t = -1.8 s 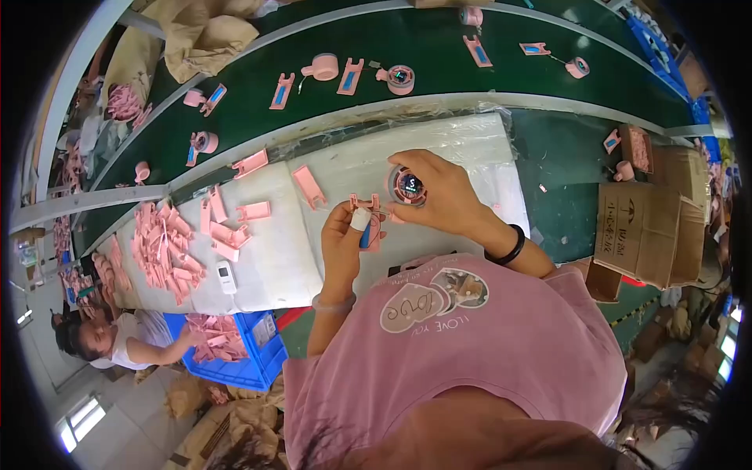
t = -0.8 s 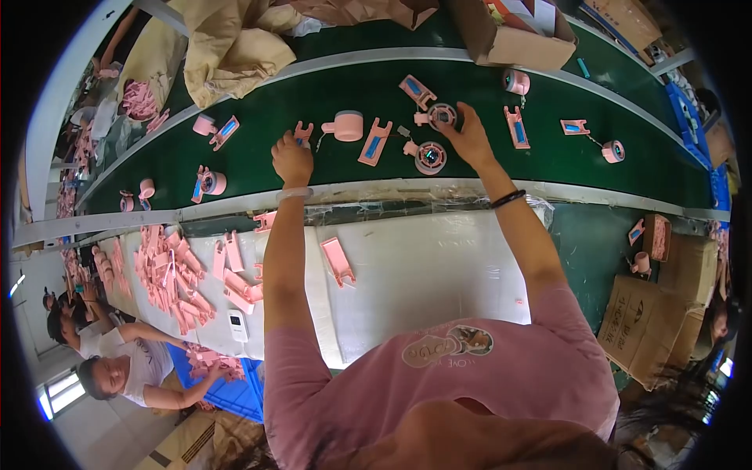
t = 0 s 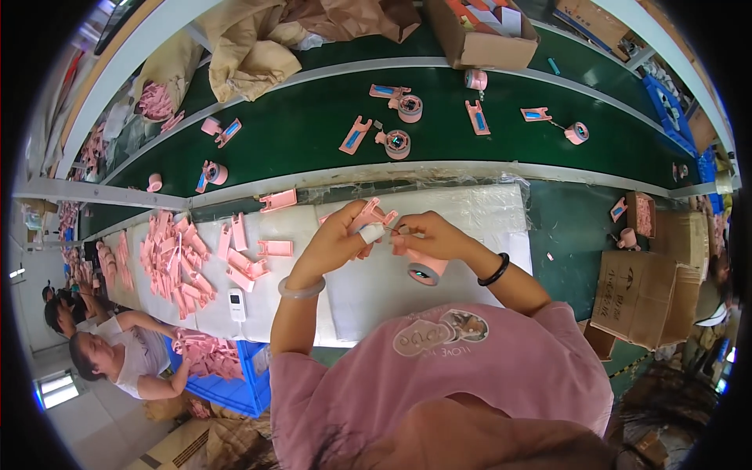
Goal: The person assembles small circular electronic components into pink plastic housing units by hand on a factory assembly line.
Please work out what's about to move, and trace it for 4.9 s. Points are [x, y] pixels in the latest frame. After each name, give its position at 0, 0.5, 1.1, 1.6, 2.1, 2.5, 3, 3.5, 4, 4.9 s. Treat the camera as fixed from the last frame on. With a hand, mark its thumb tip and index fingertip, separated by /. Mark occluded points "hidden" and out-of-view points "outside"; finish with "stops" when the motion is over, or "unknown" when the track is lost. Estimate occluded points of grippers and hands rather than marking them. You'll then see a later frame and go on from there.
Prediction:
round pink fan head: [427, 267] [455, 298] [430, 287] [433, 291] [434, 291] [431, 291] [432, 282] [434, 273] [443, 256] [444, 255]
pink handle shell with blue battery: [368, 219] [386, 306] [401, 298] [407, 305] [409, 301] [408, 305] [405, 302] [407, 298] [388, 303] [395, 295]
left hand: [378, 233]/[381, 218] [400, 274]/[397, 259] [407, 274]/[411, 251] [406, 291]/[417, 257] [415, 288]/[421, 260] [412, 286]/[422, 263] [412, 281]/[417, 263] [406, 272]/[411, 260] [382, 276]/[380, 267] [388, 272]/[390, 264]
right hand: [398, 242]/[390, 239] [425, 285]/[425, 276] [431, 272]/[428, 267] [433, 277]/[429, 273] [434, 276]/[430, 274] [428, 274]/[427, 270] [427, 276]/[426, 271] [434, 276]/[440, 234] [427, 277]/[441, 224] [427, 275]/[439, 225]

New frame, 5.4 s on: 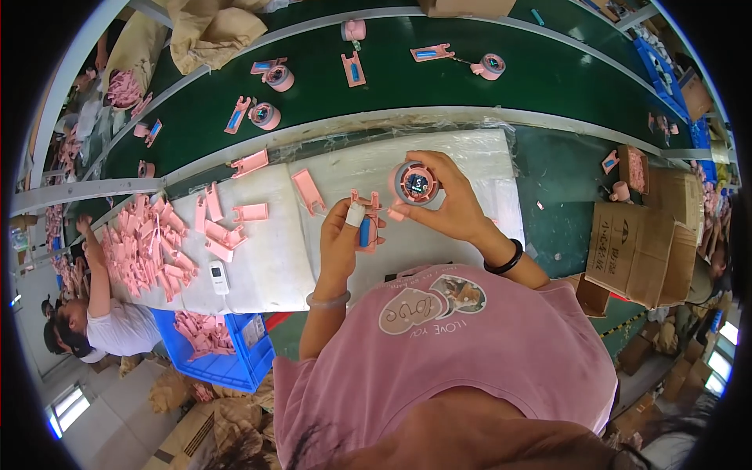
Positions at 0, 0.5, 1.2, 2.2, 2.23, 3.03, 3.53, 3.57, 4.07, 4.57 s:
round pink fan head: [415, 182] [397, 142] [386, 79] [329, 78] stops
pink handle shell with blue battery: [367, 221] [344, 150] [290, 118] stops
round pink fan head: [266, 115] [266, 115] [266, 115] [341, 213] [340, 227] [394, 269] [378, 280] [379, 275] [377, 268] [366, 277]
pink handle shell with blue battery: [237, 115] [237, 115] [222, 119] [246, 183] [248, 194] [330, 242] [350, 251] [350, 251] [352, 249] [345, 257]
left hand: [357, 205]/[367, 202] [356, 183]/[369, 185] [218, 135]/[209, 126] [338, 185]/[349, 168] [338, 186]/[348, 170] [352, 206]/[357, 192] [375, 231]/[381, 194] [376, 231]/[381, 194] [384, 230]/[386, 194] [385, 224]/[387, 198]
right hand: [403, 208]/[411, 156] [396, 183]/[402, 135] [398, 102]/[412, 80] [367, 206]/[358, 197] [371, 206]/[362, 199] [397, 211]/[396, 198] [400, 213]/[396, 207] stops

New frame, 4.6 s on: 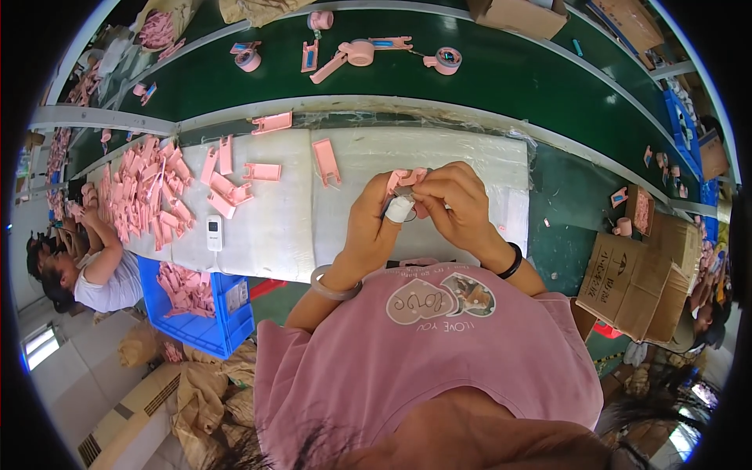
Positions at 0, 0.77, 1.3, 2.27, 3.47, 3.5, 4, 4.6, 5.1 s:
round pink fan head: [421, 209] [394, 176] [431, 186] [478, 222] [438, 112] [437, 109] [452, 66] [414, 65] [414, 65]
pink handle shell with blue battery: [402, 186] [398, 195] [370, 193] [407, 211] [386, 143] [386, 142] [416, 51] [389, 45] [389, 45]
round pink fan head: [320, 20] [320, 20] [320, 20] [320, 20] [320, 20] [320, 20] [320, 20] [320, 20] [246, 70]
pink handle shell with blue battery: [309, 56] [309, 56] [309, 56] [309, 56] [309, 56] [309, 56] [309, 56] [237, 59] [224, 41]
left hand: [405, 198]/[411, 175] [367, 177]/[378, 167] [346, 159]/[355, 164] [397, 208]/[400, 198] [381, 151]/[387, 153] [381, 150]/[387, 151] [292, 85]/[291, 73] [249, 58]/[241, 71] [246, 59]/[243, 51]
right hand: [420, 193]/[420, 189] [412, 178]/[415, 151] [436, 227]/[470, 170] [451, 242]/[477, 188] [422, 160]/[437, 115] [421, 158]/[436, 113] [445, 83]/[472, 71] [430, 129]/[435, 103] [396, 148]/[393, 126]

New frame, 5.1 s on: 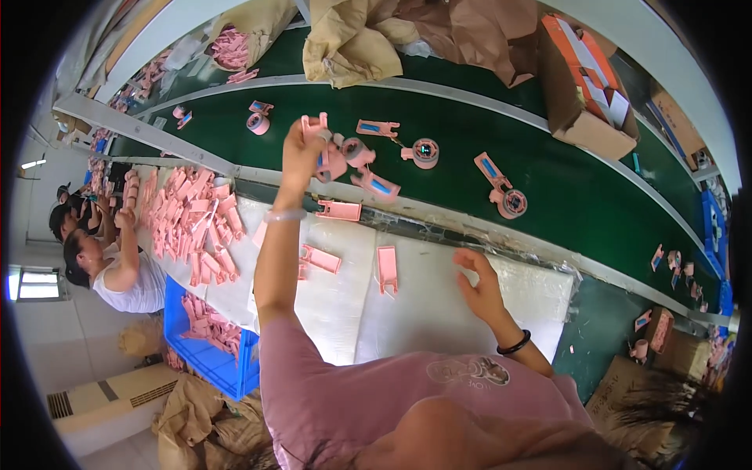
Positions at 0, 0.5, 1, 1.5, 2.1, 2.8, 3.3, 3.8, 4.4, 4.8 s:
round pink fan head: [330, 163] [452, 364] [464, 375] [479, 387] [481, 393] [485, 372] [488, 359] [510, 358] [498, 343] [486, 295]
pink handle shell with blue battery: [316, 135] [437, 352] [451, 399] [468, 410] [483, 417] [481, 404] [480, 415] [478, 398] [471, 379] [450, 325]
left hand: [327, 137]/[324, 125] [419, 318]/[442, 301] [448, 340]/[461, 321] [439, 351]/[466, 320] [447, 364]/[477, 337] [465, 357]/[475, 335] [463, 361]/[467, 341] [444, 344]/[443, 330] [445, 335]/[443, 322] [436, 296]/[437, 289]
right hand: [458, 275]/[461, 252] [466, 323]/[464, 322] [475, 338]/[477, 332] [480, 349]/[484, 349] [478, 353]/[479, 357] [476, 352]/[479, 353] [481, 346]/[477, 309] [473, 347]/[501, 314] [469, 337]/[493, 305] [468, 297]/[485, 267]

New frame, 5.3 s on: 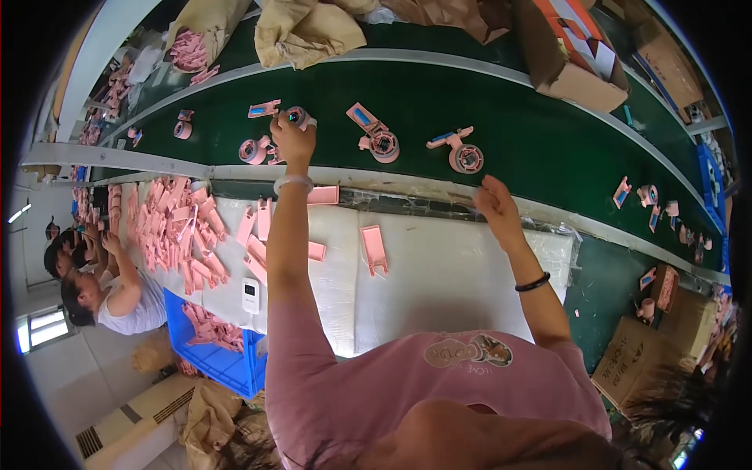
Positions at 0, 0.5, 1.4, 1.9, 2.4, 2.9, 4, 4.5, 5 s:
round pink fan head: [297, 119] [284, 106] [514, 372] [510, 350] [496, 353] [479, 355] [482, 345] [486, 320] [497, 291]
pink handle shell with blue battery: [263, 109] [310, 145] [472, 286] [431, 291] [457, 316] [463, 321] [476, 331] [476, 342] [442, 323]
left hand: [310, 124]/[286, 113] [305, 104]/[275, 101] [441, 322]/[462, 263] [439, 303]/[437, 273] [455, 297]/[464, 288] [451, 326]/[473, 294] [470, 324]/[481, 303] [467, 323]/[476, 308] [443, 309]/[442, 296]
right hand: [477, 198]/[482, 179] [453, 239]/[448, 230] [468, 327]/[455, 328] [476, 310]/[474, 301] [488, 307]/[488, 295] [482, 320]/[482, 321] [483, 317]/[486, 318] [491, 308]/[495, 280] [480, 314]/[513, 271]

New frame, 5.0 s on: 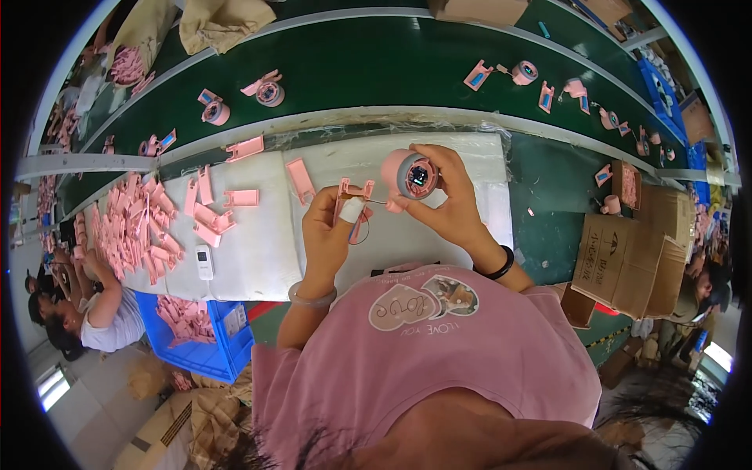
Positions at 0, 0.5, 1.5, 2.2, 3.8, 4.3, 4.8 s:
round pink fan head: [410, 174] [407, 179] [393, 155] [330, 68] stops
pink handle shell with blue battery: [353, 208] [355, 212] [357, 178] [312, 90] [260, 106] stops
round pink fan head: [524, 73] [524, 73] [524, 73] [495, 61] [402, 219] [393, 251] [393, 253]
pink handle shell with blue battery: [477, 75] [477, 75] [477, 75] [477, 75] [372, 212] [366, 225] [371, 229]
left hand: [358, 202]/[357, 193] [355, 201]/[355, 194] [353, 164]/[355, 164] [306, 78]/[299, 74] [379, 212]/[378, 192] [363, 239]/[375, 195] [372, 248]/[383, 204]
right hand: [400, 203]/[418, 148] [400, 206]/[414, 152] [387, 172]/[398, 128] [454, 70]/[459, 56] [411, 206]/[410, 197] [397, 224]/[396, 216] [397, 229]/[393, 222]

